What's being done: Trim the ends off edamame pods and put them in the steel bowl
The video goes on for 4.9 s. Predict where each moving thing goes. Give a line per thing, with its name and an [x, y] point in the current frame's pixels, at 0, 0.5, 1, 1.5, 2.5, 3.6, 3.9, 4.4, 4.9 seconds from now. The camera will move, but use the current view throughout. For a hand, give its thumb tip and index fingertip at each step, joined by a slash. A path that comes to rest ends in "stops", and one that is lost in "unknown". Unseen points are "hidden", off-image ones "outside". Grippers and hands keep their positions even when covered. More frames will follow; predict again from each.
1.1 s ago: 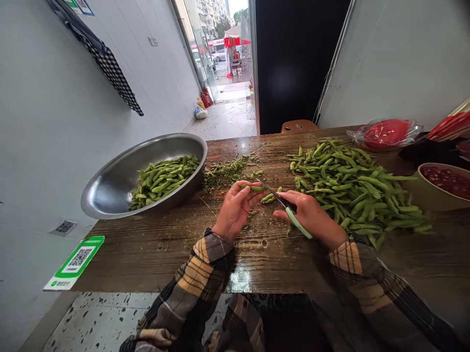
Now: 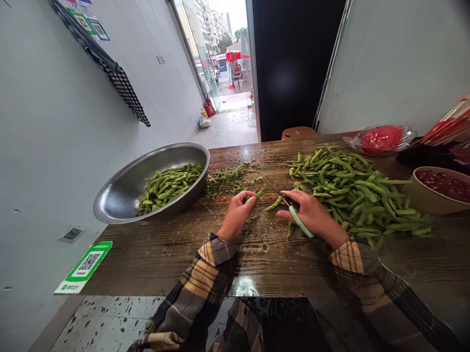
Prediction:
mint-green handled scissors: [289, 206] [289, 209] [285, 212] [286, 209] [292, 205] [297, 194] [294, 195] [293, 202] [287, 207]
green edamame pod: [259, 194] [263, 198] [255, 204] [257, 195] [253, 195] hidden hidden hidden hidden
green edamame pod: [274, 204] [274, 204] [274, 204] [274, 204] [274, 204] [273, 203] [272, 195] [270, 188] [261, 198]
left hand: [258, 197]/[258, 199] [263, 200]/[264, 203] [267, 206]/[267, 208] [256, 195]/[252, 196] [258, 195]/[255, 195] [269, 209]/[268, 204] [267, 200]/[267, 202] [266, 196]/[264, 197] [269, 199]/[268, 195]
right hand: [278, 213]/[278, 195] [277, 216]/[276, 199] [277, 221]/[274, 206] [276, 216]/[276, 198] [280, 206]/[281, 193] [284, 197]/[285, 188] [282, 199]/[283, 186] [279, 206]/[279, 188] [276, 213]/[275, 195]

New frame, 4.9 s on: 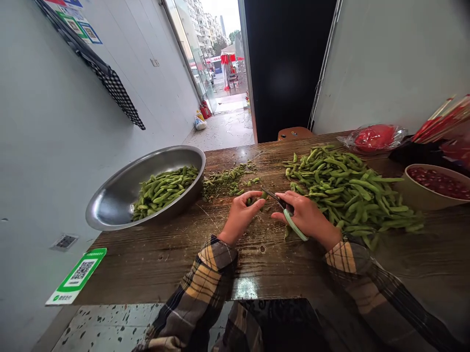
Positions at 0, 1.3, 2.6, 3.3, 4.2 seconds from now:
mint-green handled scissors: [283, 208] [284, 206] [285, 209] [294, 195] [307, 184]
green edamame pod: [258, 199] [254, 194] [259, 194] [235, 191] hidden
left hand: [265, 201]/[265, 196] [249, 193]/[246, 194] [254, 195]/[252, 196] [230, 188]/[226, 185] [280, 347]/[298, 296]
right hand: [273, 215]/[272, 197] [274, 215]/[273, 196] [273, 215]/[271, 201] [281, 197]/[282, 187] [296, 186]/[294, 176]

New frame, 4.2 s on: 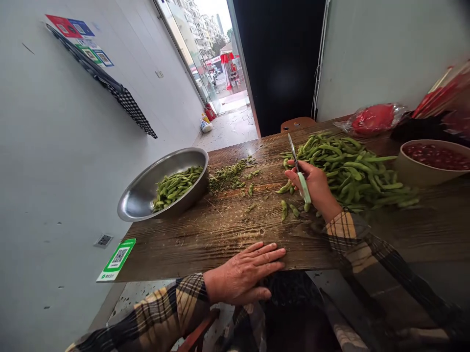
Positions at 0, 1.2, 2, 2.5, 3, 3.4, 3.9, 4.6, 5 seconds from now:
mint-green handled scissors: [298, 170] [350, 178] [320, 182] [359, 185] [355, 216] [278, 192] [283, 180] [273, 202] [274, 202]
large pile of edamame pods: [344, 174] [347, 165] [320, 159] [305, 161] stops
left hand: [274, 302]/[291, 265] [295, 198]/[293, 176] [297, 198]/[289, 169] [262, 196]/[262, 180] [276, 216]/[282, 209] [264, 212]/[267, 211] [253, 191]/[257, 191] [260, 195]/[264, 196] [260, 196]/[260, 199]
right hand: [287, 173]/[287, 164] [334, 181]/[339, 159] [309, 183]/[319, 164] [343, 185]/[345, 171] [348, 217]/[344, 202] [278, 198]/[277, 189] [271, 182]/[273, 169] [267, 214]/[260, 193] [267, 211]/[264, 197]

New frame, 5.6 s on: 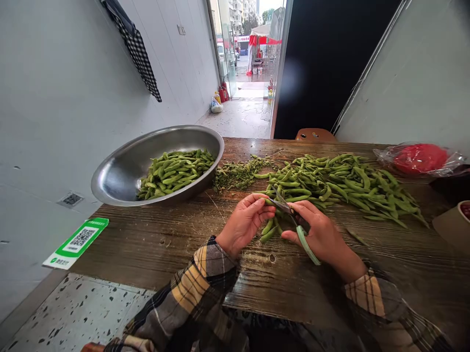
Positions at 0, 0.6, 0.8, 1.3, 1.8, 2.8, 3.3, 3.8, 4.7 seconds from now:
mint-green handled scissors: [295, 223] [307, 213] [303, 212] [304, 208] [300, 215] [299, 220] [297, 221] [297, 223] [300, 221]
green edamame pod: [263, 198] [244, 194] hidden hidden hidden hidden hidden hidden hidden
green edamame pod: hidden hidden hidden [266, 179] [275, 195] [277, 213] [277, 211] [273, 211] [269, 196]
left hand: [266, 200]/[267, 199] [244, 187]/[245, 186] [254, 174]/[254, 175] [263, 184]/[262, 186] [281, 200]/[282, 202] [287, 213]/[289, 214] [285, 213]/[287, 218] [279, 215]/[273, 219] [272, 200]/[273, 199]
right hand: [283, 233]/[285, 207] [293, 215]/[296, 200] [292, 215]/[295, 200] [295, 213]/[297, 196] [290, 221]/[292, 200] [288, 231]/[287, 204] [287, 228]/[287, 209] [288, 230]/[285, 212] [288, 227]/[287, 209]

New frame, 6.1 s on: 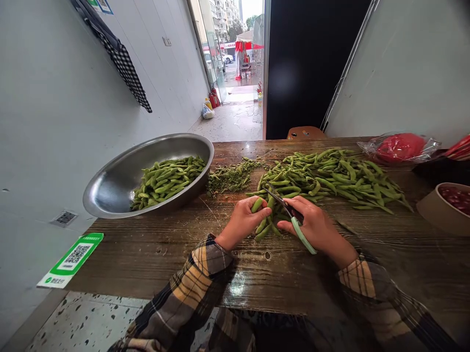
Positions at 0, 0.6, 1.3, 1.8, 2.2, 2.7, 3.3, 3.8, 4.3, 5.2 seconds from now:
green edamame pod: [269, 203] [260, 203] [261, 199] [234, 196] hidden hidden hidden hidden hidden hidden
green edamame pod: hidden hidden hidden hidden [251, 202] [257, 200] [262, 207] [262, 206] [255, 198] hidden
left hand: [273, 209]/[266, 213] [261, 197]/[259, 201] [263, 198]/[263, 203] [241, 189]/[239, 191] [250, 208]/[250, 207] [263, 201]/[261, 203] [269, 205]/[268, 209] [273, 212]/[270, 209] [260, 198]/[256, 199] [264, 210]/[262, 210]
right hand: [280, 223]/[279, 203] [279, 224]/[279, 206] [279, 224]/[279, 207] [281, 218]/[282, 202] [281, 218]/[282, 203] [279, 225]/[278, 205] [277, 229]/[275, 206] [278, 229]/[275, 213] [277, 226]/[278, 204] [281, 219]/[282, 204]

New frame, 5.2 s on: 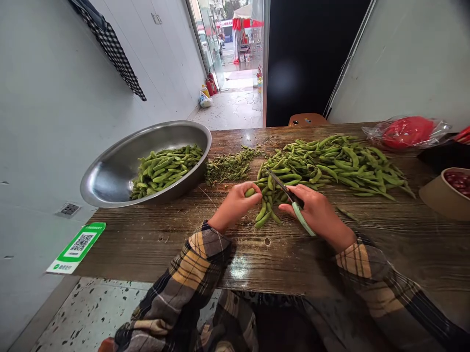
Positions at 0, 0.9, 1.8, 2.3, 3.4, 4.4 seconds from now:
green edamame pod: [261, 210] [260, 190] [259, 186] [261, 187] hidden hidden
left hand: [263, 198]/[260, 199] [261, 190]/[259, 193] [255, 182]/[251, 184] [260, 185]/[257, 187] [254, 192]/[249, 193] [266, 198]/[267, 195]
right hand: [280, 206]/[281, 192] [278, 213]/[278, 191] [277, 211]/[278, 191] [275, 214]/[277, 192] [278, 206]/[278, 191] [277, 215]/[276, 198]

